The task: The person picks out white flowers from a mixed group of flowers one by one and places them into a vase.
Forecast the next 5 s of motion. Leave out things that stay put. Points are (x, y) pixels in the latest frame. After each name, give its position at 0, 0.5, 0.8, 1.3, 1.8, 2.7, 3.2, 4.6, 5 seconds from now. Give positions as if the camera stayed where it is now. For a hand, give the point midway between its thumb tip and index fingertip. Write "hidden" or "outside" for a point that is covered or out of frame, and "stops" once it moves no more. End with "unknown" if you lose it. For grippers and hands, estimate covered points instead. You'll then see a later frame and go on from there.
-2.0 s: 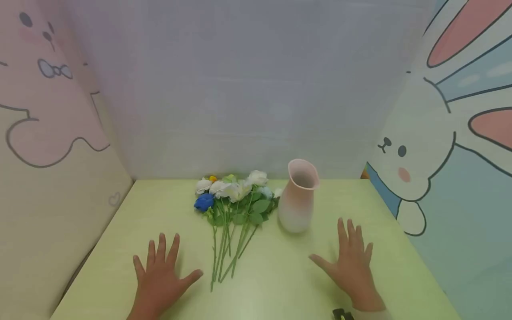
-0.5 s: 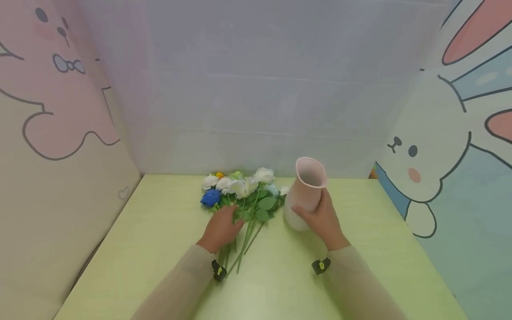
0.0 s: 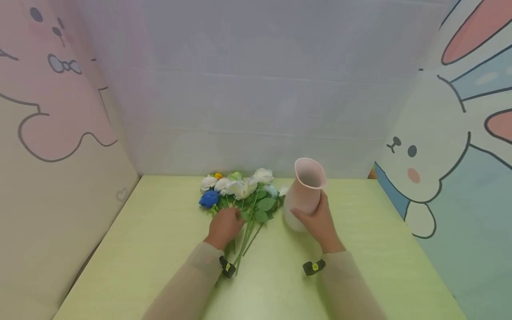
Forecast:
white iris flower: (242, 190) (243, 190) (243, 189) (243, 189) (242, 184) (256, 170) (246, 138) (243, 123) (253, 126)
left hand: (241, 220) (240, 219) (240, 216) (240, 214) (242, 209) (256, 195) (258, 162) (268, 140) (276, 146)

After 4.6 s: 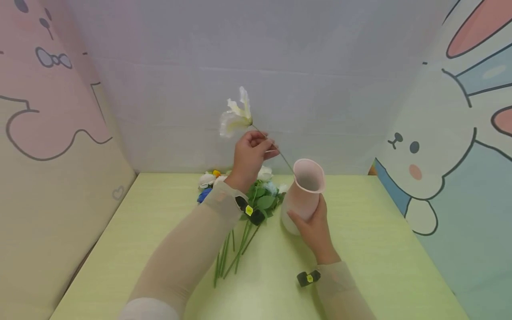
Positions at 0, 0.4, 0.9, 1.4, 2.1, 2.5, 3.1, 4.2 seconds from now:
white iris flower: (242, 120) (253, 123) (266, 126) (276, 131) (279, 135) (295, 147) (311, 167) (311, 167)
left hand: (269, 138) (277, 144) (286, 150) (292, 156) (292, 159) (298, 165) (291, 170) (261, 175)

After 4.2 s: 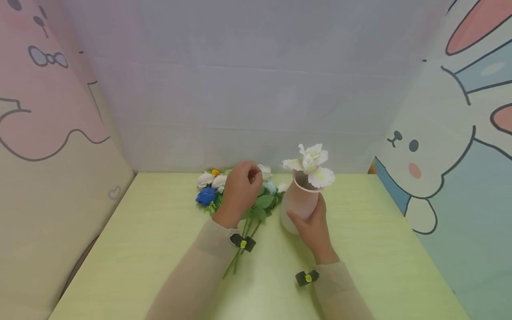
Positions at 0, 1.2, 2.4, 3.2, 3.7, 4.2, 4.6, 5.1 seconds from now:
white rose with leafy stem: (262, 186) (262, 186) (258, 185) (258, 183) (259, 177) (259, 168) (253, 159) (249, 149)
left hand: (259, 174) (246, 206) (246, 214) (248, 215) (248, 211) (252, 208) (252, 203) (252, 197)

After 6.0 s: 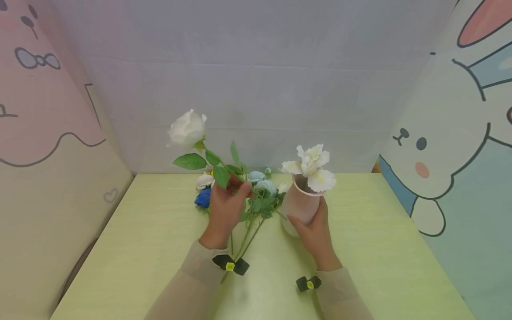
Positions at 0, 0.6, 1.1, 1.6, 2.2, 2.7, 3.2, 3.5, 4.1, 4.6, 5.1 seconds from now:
white rose with leafy stem: (207, 154) (196, 139) (178, 137) (181, 140) (206, 139) (224, 140) (243, 138) (253, 138) (260, 139) (281, 147) (274, 148)
left hand: (245, 183) (245, 162) (232, 150) (235, 152) (255, 159) (269, 163) (282, 165) (286, 166) (287, 169) (294, 177) (288, 170)

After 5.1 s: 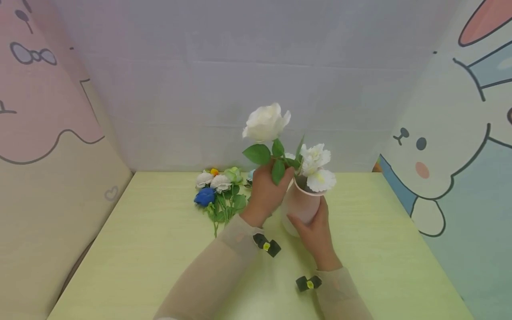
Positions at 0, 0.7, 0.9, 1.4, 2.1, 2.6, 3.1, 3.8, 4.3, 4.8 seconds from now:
white rose with leafy stem: (274, 147) (278, 142) (284, 143) (304, 154) (308, 160) stops
left hand: (289, 169) (286, 159) (289, 163) (295, 166) (272, 169) (246, 179) (230, 202) (223, 217) (222, 228) (224, 230)

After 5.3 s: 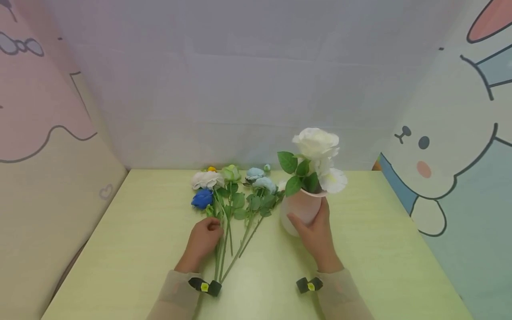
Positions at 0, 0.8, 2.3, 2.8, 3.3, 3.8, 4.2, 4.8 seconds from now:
pinkish-white double-bloom flower sprig: (208, 181) (208, 182) (208, 165) (204, 164) (204, 174) (192, 173) (187, 167) (177, 158)
left hand: (220, 226) (220, 219) (228, 221) (229, 221) (232, 221) (229, 221) (230, 213) (233, 204)

